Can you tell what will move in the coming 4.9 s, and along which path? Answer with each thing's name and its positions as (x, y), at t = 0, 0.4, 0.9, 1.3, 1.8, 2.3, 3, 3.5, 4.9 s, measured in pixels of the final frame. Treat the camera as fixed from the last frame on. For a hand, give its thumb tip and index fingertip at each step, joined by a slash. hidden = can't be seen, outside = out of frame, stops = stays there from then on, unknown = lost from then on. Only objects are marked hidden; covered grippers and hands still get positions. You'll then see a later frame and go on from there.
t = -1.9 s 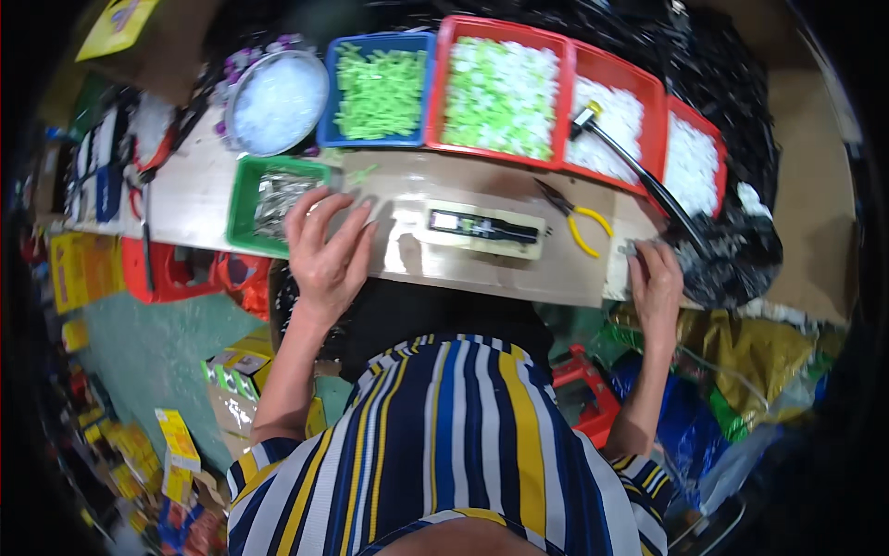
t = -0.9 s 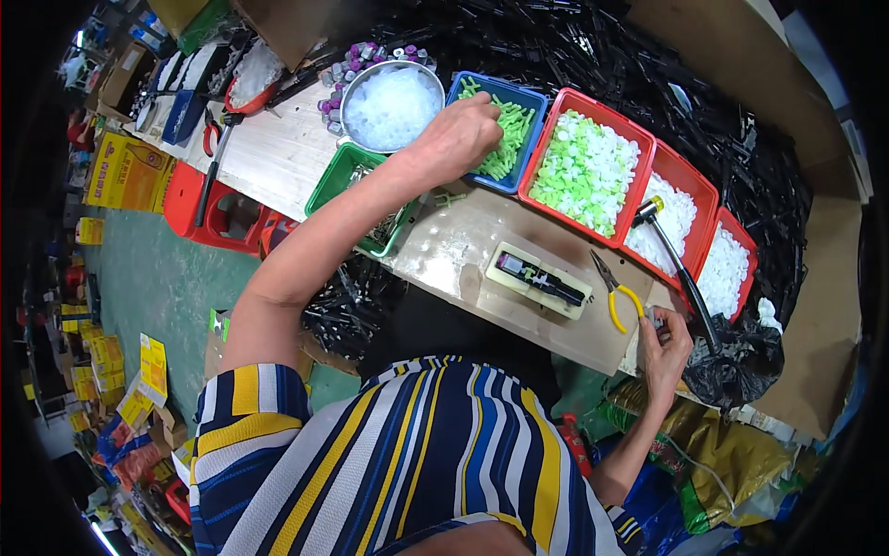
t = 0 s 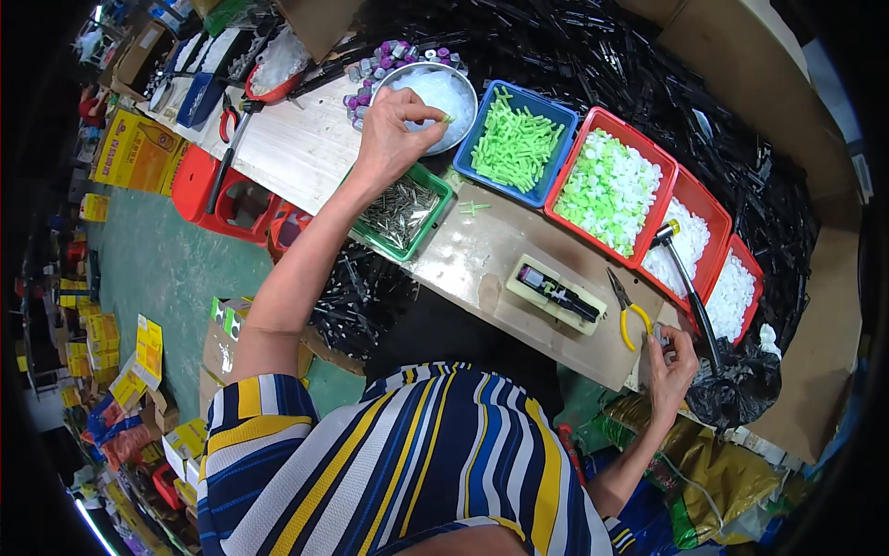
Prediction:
green plastic stick: (443, 120) (439, 117) (436, 124) (461, 139) (560, 242) (565, 255) (568, 280) (567, 282) (565, 294)
small grey plastic part: (658, 334) (660, 332) (658, 334) (651, 313) (586, 278) (582, 277) (578, 287) (578, 293) (584, 307)
left hand: (440, 127)/(437, 119) (433, 122)/(430, 118) (434, 130)/(432, 120) (464, 148)/(462, 146) (546, 240)/(548, 234) (547, 254)/(550, 234) (554, 279)/(565, 268) (553, 284)/(562, 273) (542, 313)/(558, 296)
right hand: (655, 339)/(664, 334) (658, 340)/(668, 334) (657, 340)/(666, 335) (641, 313)/(648, 303) (580, 290)/(591, 272) (582, 284)/(590, 272) (587, 304)/(589, 290) (577, 316)/(589, 289) (584, 325)/(596, 301)

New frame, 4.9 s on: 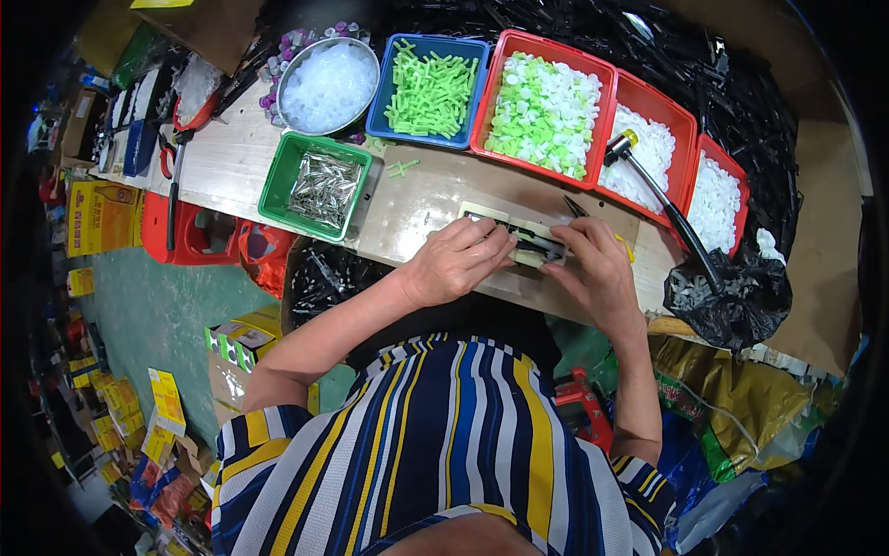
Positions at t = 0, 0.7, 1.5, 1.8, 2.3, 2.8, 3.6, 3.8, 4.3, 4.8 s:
black casing cover: hidden hidden hidden hidden hidden hidden hidden hidden (602, 164) (539, 213)
right hand: (552, 265)/(558, 236) (565, 264)/(562, 245) (535, 247)/(538, 235) (534, 247)/(536, 239) (550, 256)/(557, 239) (555, 263)/(561, 247) (662, 60)/(670, 52) (665, 60)/(678, 55) (596, 183)/(599, 145) (555, 242)/(562, 200)

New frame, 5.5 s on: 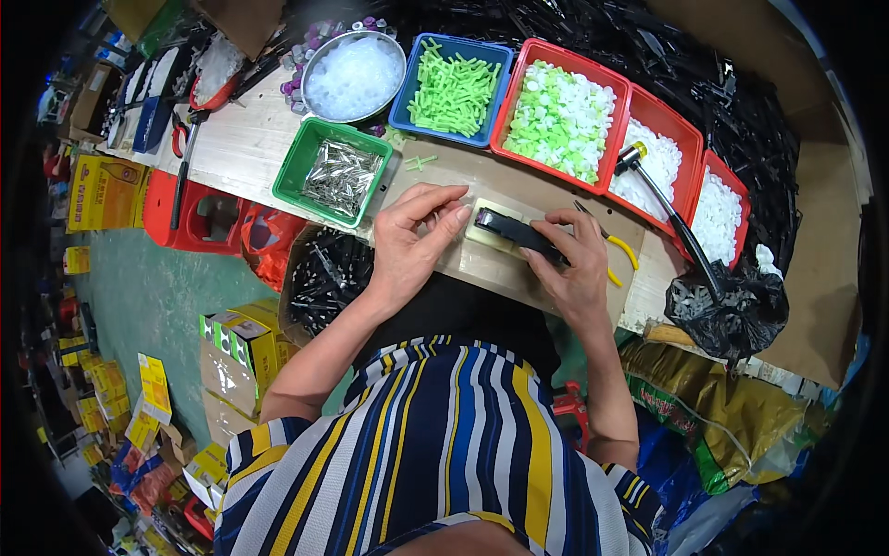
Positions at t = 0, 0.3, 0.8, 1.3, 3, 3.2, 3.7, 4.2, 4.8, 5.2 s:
yellow-tipped mallet: (671, 211) (671, 211) (671, 211) (671, 211) (595, 278) (624, 280) (602, 280) (612, 267) (571, 238) (594, 254)
left hand: (464, 214)/(464, 189) (492, 238)/(494, 212) (497, 250)/(506, 229) (501, 253)/(508, 232) (515, 253)/(526, 234) (515, 255)/(528, 235) (509, 258)/(526, 233) (515, 265)/(531, 234) (516, 262)/(528, 236) (499, 256)/(512, 233)
right hand: (531, 253)/(540, 226) (531, 255)/(537, 224) (534, 254)/(538, 223) (533, 252)/(537, 220) (600, 297)/(604, 273) (621, 296)/(633, 265) (610, 301)/(612, 272) (615, 282)/(623, 246) (581, 253)/(576, 220) (594, 279)/(593, 244)

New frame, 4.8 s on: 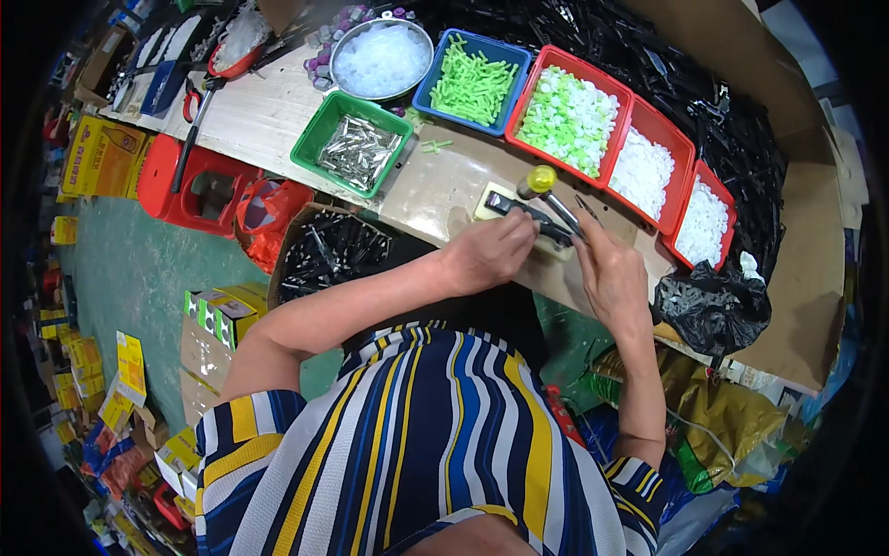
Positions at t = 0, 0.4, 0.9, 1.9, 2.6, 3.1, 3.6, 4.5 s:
black casing cover: (528, 217) (531, 218) (534, 218) (535, 222) (531, 219) (532, 221) (532, 221) (534, 191)
yellow-tipped mallet: (574, 225) (594, 241) (586, 267) (634, 263) (591, 269) (622, 271) (666, 246) (667, 213)
yellow-handled pliers: (590, 215) (590, 215) (590, 215) (590, 215) (590, 215) (590, 215) (590, 215) (604, 240)
left hand: (517, 248)/(531, 224) (502, 242)/(517, 219) (518, 251)/(537, 224) (507, 251)/(532, 229) (511, 247)/(536, 225) (507, 247)/(529, 224) (513, 246)/(531, 224) (540, 182)/(550, 167)
right hand: (581, 241)/(578, 211) (591, 268)/(592, 234) (594, 290)/(596, 261) (629, 275)/(637, 246) (592, 284)/(595, 260) (614, 283)/(623, 252) (660, 254)/(667, 237) (608, 260)/(609, 249)

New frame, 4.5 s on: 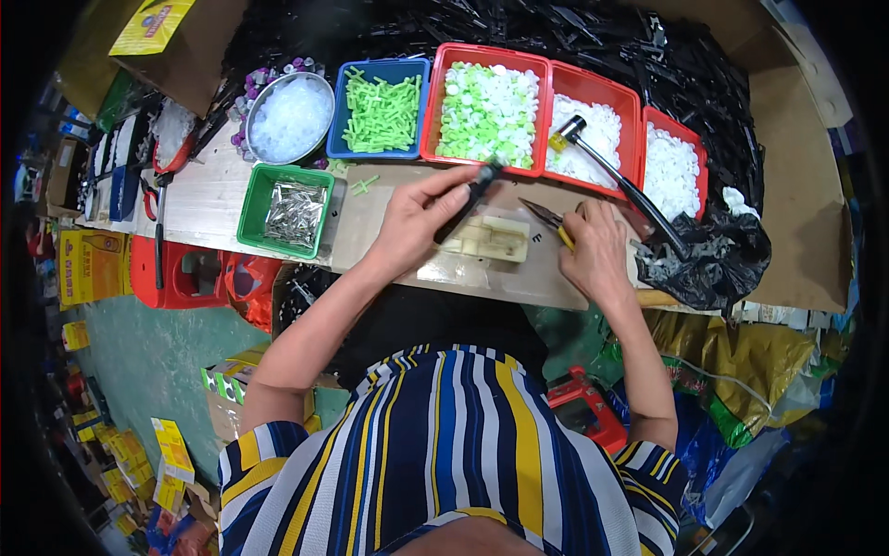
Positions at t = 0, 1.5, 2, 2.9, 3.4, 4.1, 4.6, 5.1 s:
black casing cover: (467, 202) (489, 251) (480, 242) (451, 307) hidden hidden hidden hidden
yellow-handled pliers: (560, 227) (551, 259) (550, 253) (509, 304) (563, 223) stops
left hand: (468, 192)/(479, 170) (508, 276)/(514, 243) (501, 256)/(503, 224) (444, 322)/(455, 323) (337, 319)/(332, 300) (378, 320)/(377, 298) (409, 324)/(408, 297) (419, 305)/(426, 273)
right hand: (576, 241)/(575, 230) (565, 279)/(547, 247) (560, 285)/(559, 265) (529, 309)/(522, 297) (589, 228)/(594, 207) (638, 77)/(655, 70) (464, 35)/(470, 24) (487, 15)/(494, 22)

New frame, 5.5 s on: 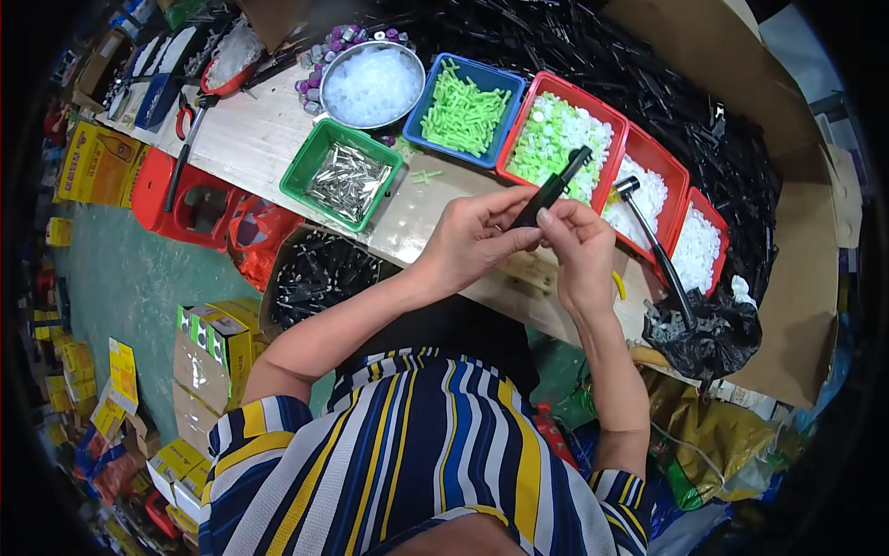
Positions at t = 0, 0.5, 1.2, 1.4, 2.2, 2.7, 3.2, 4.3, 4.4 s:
empty black casing half: (551, 189) (505, 261) (505, 246) stops
metal bowl of translucent parts: (372, 85) (372, 85) (372, 85) (372, 85) (379, 90) (298, 63) (259, 143) stops
handful of purple and grey parts: hidden hidden hidden hidden (342, 46) (342, 46) (342, 46) (366, 62) (365, 58)
left hand: (531, 236)/(537, 192) (501, 243)/(508, 258) (461, 240)/(462, 222) (447, 231)/(448, 213) (331, 95)/(329, 114) (253, 80)/(251, 99) (223, 156)/(227, 171) (344, 41)/(356, 48) (344, 31)/(354, 39)
right hand: (548, 214)/(545, 215) (530, 279)/(528, 248) (530, 272)/(532, 247) (529, 273)/(530, 247) (441, 62)/(442, 66) (349, 26)/(354, 34) (302, 105)/(310, 111) (369, 34)/(386, 40) (372, 32)/(382, 39)

